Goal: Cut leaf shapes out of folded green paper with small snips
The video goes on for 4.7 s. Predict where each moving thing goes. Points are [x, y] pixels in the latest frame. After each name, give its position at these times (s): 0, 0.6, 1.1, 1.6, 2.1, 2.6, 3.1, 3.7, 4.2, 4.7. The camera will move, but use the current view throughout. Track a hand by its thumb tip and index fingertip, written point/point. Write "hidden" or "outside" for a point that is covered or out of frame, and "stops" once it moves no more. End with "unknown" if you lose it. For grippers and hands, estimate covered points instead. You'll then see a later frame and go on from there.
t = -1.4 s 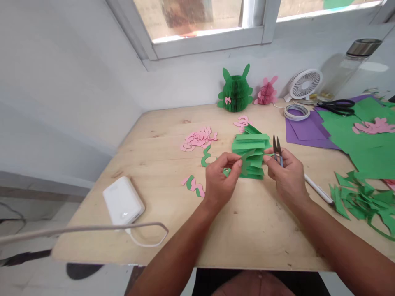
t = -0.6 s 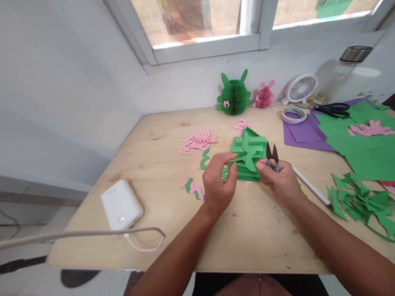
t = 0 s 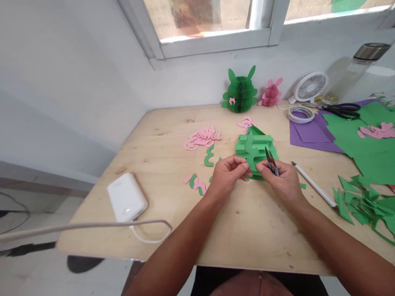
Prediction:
small thread snips: [272, 164] [266, 158] [259, 168] [256, 168] [254, 170] [253, 169] stops
wavy green paper leaf cutout: [251, 155] [244, 151] [241, 156] [240, 157] [248, 161] [247, 159] [248, 158] [249, 159] [247, 162] [247, 162]
left hand: [252, 164]/[248, 166] [247, 162]/[241, 163] [242, 164]/[236, 164] [238, 164]/[232, 163] [239, 165]/[234, 164] [238, 160]/[233, 162] [239, 159]/[235, 163] [240, 161]/[236, 164] [239, 162]/[235, 165] [238, 163]/[235, 167]
right hand: [257, 166]/[260, 174] [267, 158]/[259, 168] [256, 166]/[272, 184] [256, 169]/[268, 187] [253, 170]/[254, 185] [251, 168]/[258, 187] [252, 167]/[252, 183] stops

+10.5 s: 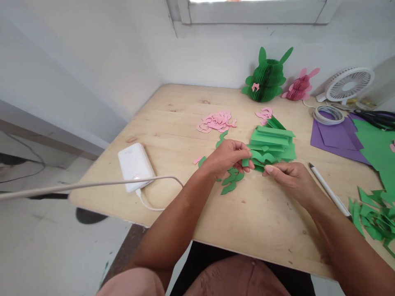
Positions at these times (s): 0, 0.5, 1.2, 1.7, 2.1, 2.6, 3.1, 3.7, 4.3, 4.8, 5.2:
small thread snips: [264, 166] [280, 154] [289, 158] [291, 157] [292, 156] [275, 160] [271, 161] stops
wavy green paper leaf cutout: [261, 157] [263, 152] [267, 163] [271, 161] [268, 148] [263, 144] [262, 144] [262, 146] [262, 145] stops
left hand: [251, 156]/[249, 159] [260, 150]/[254, 153] [262, 159]/[260, 161] [267, 166]/[262, 167] [262, 157]/[258, 159] [260, 150]/[252, 151] [264, 151]/[253, 151] [262, 152]/[253, 154] [264, 152]/[252, 152] stops
right hand: [264, 168]/[264, 179] [275, 160]/[269, 166] [275, 161]/[278, 167] [277, 157]/[279, 166] [294, 152]/[278, 160] [279, 159]/[274, 179] [272, 161]/[265, 176] [270, 163]/[264, 177] [270, 163]/[265, 176] [271, 161]/[265, 176] [272, 161]/[266, 176]

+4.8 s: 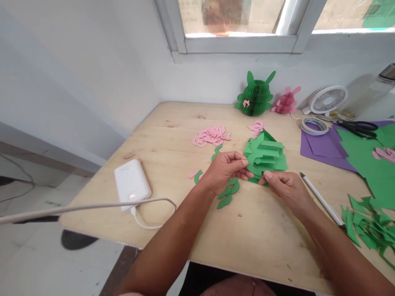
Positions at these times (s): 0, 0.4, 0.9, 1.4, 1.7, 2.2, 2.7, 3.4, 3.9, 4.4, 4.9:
small thread snips: [262, 173] [263, 172] [264, 171] [266, 170] [280, 163] [279, 171] [278, 171] [286, 170] [278, 163] [282, 169] [274, 164]
wavy green paper leaf cutout: [253, 156] [253, 156] [253, 155] [256, 154] [256, 154] [265, 163] [266, 166] [265, 160] [257, 154] [261, 159] [258, 155]
left hand: [254, 163]/[246, 164] [255, 162]/[246, 164] [255, 161]/[248, 163] [255, 162]/[249, 164] [256, 162]/[249, 165] [263, 171]/[258, 173] [263, 173]/[259, 175] [261, 168]/[255, 170] [257, 162]/[250, 163] [261, 166]/[255, 167] [258, 164]/[252, 166]
right hand: [263, 173]/[259, 187] [264, 172]/[260, 187] [265, 171]/[261, 186] [267, 170]/[263, 186] [273, 168]/[267, 174] [264, 174]/[264, 178] [265, 175]/[266, 181] [288, 164]/[272, 171] [275, 168]/[269, 175] [268, 171]/[269, 177] [277, 166]/[274, 183]

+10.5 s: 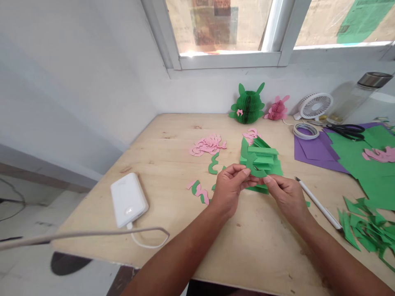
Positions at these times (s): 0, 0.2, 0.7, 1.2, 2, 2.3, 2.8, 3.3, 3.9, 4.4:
small thread snips: [263, 178] [265, 175] [269, 169] [277, 175] [264, 175] [261, 178] stops
wavy green paper leaf cutout: [249, 160] [248, 160] [251, 162] [256, 164] [250, 163] [247, 161] stops
left hand: [253, 168]/[247, 171] [252, 168]/[247, 171] [255, 172]/[248, 174] [258, 175]/[251, 176] [253, 171]/[246, 172] [251, 170]/[245, 170] stops
right hand: [262, 177]/[258, 188] [264, 176]/[259, 186] [272, 171]/[273, 189] [264, 178]/[266, 184] [265, 176]/[274, 194] [262, 179]/[266, 196] [262, 181]/[262, 195] [260, 181]/[261, 195] [260, 181]/[262, 193] [260, 179]/[258, 190]

